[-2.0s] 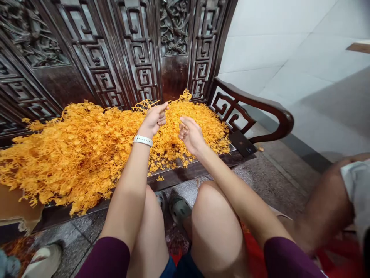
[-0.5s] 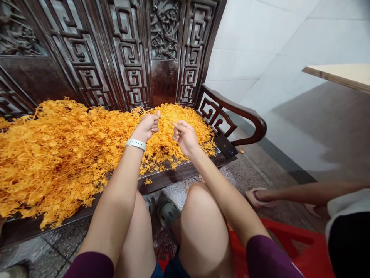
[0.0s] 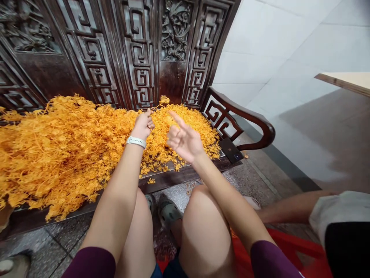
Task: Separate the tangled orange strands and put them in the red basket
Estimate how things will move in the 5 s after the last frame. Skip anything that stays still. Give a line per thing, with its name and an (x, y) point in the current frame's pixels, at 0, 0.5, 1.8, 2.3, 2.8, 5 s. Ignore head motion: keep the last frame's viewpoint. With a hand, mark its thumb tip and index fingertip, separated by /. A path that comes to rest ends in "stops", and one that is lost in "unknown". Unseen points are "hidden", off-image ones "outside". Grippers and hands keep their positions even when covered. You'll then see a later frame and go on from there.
orange branched plastic sprig: (154, 107) (144, 106) (149, 107) (139, 110) (143, 115) hidden
left hand: (150, 107)/(150, 113) (166, 111)/(161, 115) (147, 105)/(149, 110) (161, 109)/(159, 113) (156, 109)/(153, 115) unknown
right hand: (175, 130)/(171, 127) (182, 118)/(178, 123) (155, 170)/(150, 167) (186, 117)/(179, 124) (159, 184)/(159, 187) unknown

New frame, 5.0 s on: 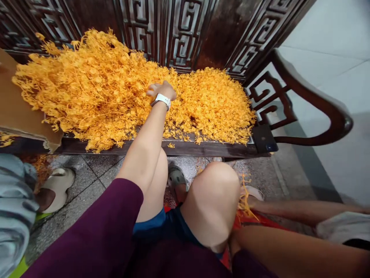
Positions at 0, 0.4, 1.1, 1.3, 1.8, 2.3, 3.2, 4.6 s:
orange branched plastic sprig: hidden (166, 73) (212, 29) (201, 31) (204, 36) (218, 70) (216, 81) (177, 56)

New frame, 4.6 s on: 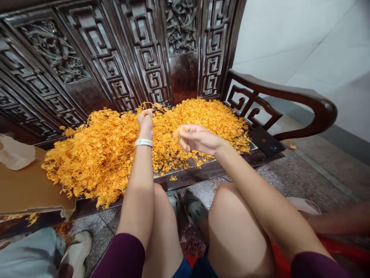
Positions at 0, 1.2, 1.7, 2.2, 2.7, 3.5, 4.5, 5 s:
orange branched plastic sprig: (149, 108) hidden (175, 113) (181, 113) (177, 113) (169, 113) (161, 108) (166, 98)
right hand: (177, 132)/(177, 138) (192, 113)/(195, 111) (202, 104)/(202, 109) (202, 106)/(205, 112) (193, 112)/(201, 116) (205, 108)/(197, 116) (184, 121)/(181, 121) (192, 110)/(193, 111)

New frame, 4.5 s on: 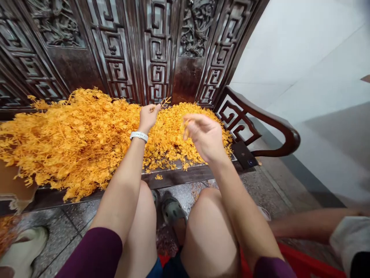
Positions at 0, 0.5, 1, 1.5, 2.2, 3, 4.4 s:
orange branched plastic sprig: (162, 104) (171, 96) (182, 104) (192, 123) (183, 113) (184, 122) (182, 106)
left hand: (162, 104)/(161, 113) (178, 95)/(181, 103) (183, 96)/(184, 106) (203, 129)/(197, 125) (199, 123)/(190, 128) (198, 111)/(192, 120) (192, 105)/(190, 115)
right hand: (192, 124)/(187, 122) (195, 114)/(194, 116) (185, 123)/(185, 121) (201, 118)/(203, 121) (200, 115)/(197, 120) (200, 115)/(202, 117) (201, 113)/(199, 119)

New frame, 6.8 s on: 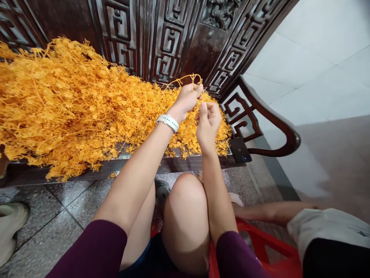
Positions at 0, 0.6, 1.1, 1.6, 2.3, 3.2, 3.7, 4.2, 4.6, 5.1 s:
orange branched plastic sprig: (190, 81) (193, 96) (199, 101) (197, 99) (173, 82) (171, 77) (156, 71) (183, 82) (174, 78) (171, 79)
right hand: (203, 102)/(199, 109) (204, 104)/(195, 111) (212, 107)/(206, 118) (210, 106)/(206, 119) (183, 105)/(187, 114) (193, 97)/(189, 112) (194, 108)/(189, 109) (197, 102)/(192, 108) (197, 103)/(189, 121) (198, 110)/(203, 106)

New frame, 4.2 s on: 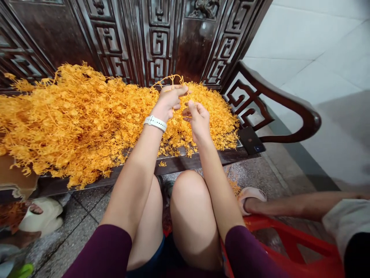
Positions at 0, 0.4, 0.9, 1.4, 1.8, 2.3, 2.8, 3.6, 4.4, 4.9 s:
orange branched plastic sprig: (173, 81) (165, 79) (163, 81) (178, 83) (154, 75) (162, 76) (171, 78) (160, 78) (195, 86) (194, 89)
left hand: (190, 85)/(183, 86) (184, 83)/(181, 86) (176, 81)/(171, 86) (194, 92)/(188, 92) (167, 69)/(165, 79) (173, 69)/(168, 77) (194, 82)/(187, 87) (182, 76)/(177, 83) (205, 79)/(209, 91) (191, 75)/(203, 89)
right hand: (189, 98)/(187, 106) (188, 99)/(185, 118) (193, 107)/(199, 101) (195, 103)/(191, 119) (165, 150)/(169, 157) (197, 109)/(192, 134) (197, 110)/(206, 104) (200, 131)/(187, 137) (190, 119)/(191, 116) (190, 119)/(186, 115)

